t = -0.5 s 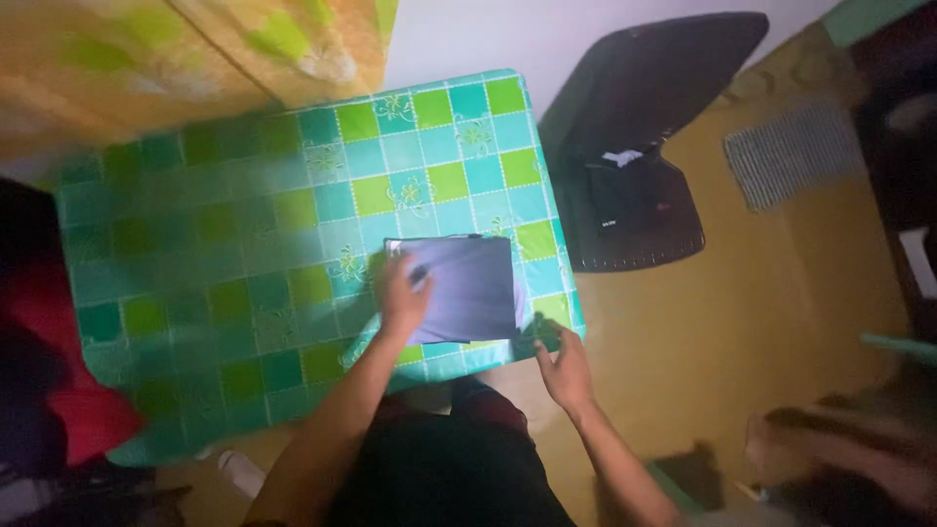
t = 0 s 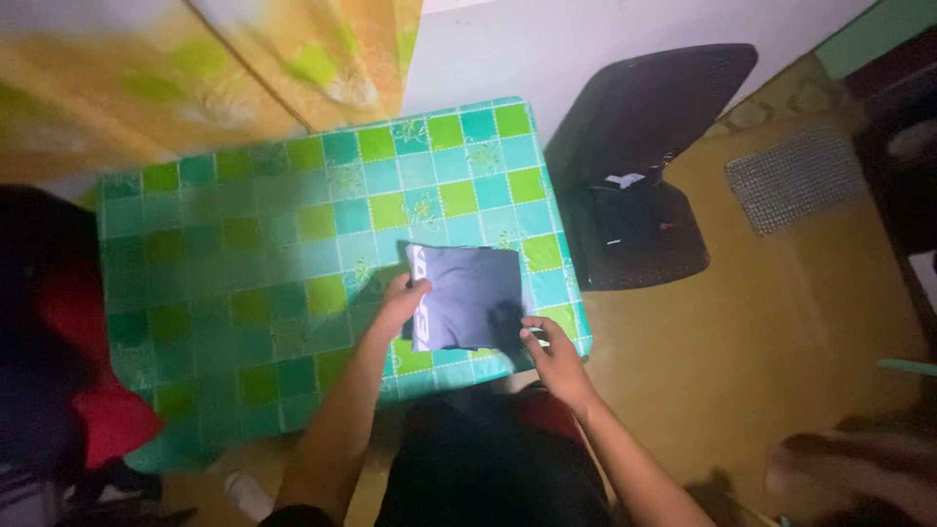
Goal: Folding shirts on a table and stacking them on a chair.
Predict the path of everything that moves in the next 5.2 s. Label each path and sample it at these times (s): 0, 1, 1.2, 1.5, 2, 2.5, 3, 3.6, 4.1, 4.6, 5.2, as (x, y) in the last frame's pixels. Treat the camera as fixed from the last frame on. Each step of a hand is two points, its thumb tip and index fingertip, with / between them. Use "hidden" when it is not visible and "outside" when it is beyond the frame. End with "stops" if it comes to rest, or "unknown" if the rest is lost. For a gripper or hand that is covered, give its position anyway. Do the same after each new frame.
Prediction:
folded light blue polo shirt: (466, 297) (690, 259) (710, 256) (712, 282) (690, 243) (637, 190) (637, 190) (637, 190) hidden hidden hidden
left hand: (427, 285)/(426, 284) (628, 288)/(583, 275) (667, 279)/(632, 280) (683, 272)/(667, 270) (674, 240)/(656, 243) (652, 230)/(620, 222) (661, 270)/(636, 257) (541, 325)/(515, 318) (418, 424)/(395, 435) (247, 454)/(221, 461) (31, 350)/(12, 346)
right hand: (522, 334)/(525, 321) (702, 263)/(711, 211) (719, 254)/(740, 195) (772, 239)/(720, 251) (723, 237)/(711, 241) (688, 233)/(688, 229) (672, 248)/(667, 236) (562, 245)/(552, 234) (422, 336)/(403, 332) (228, 400)/(207, 400) (125, 337)/(96, 330)

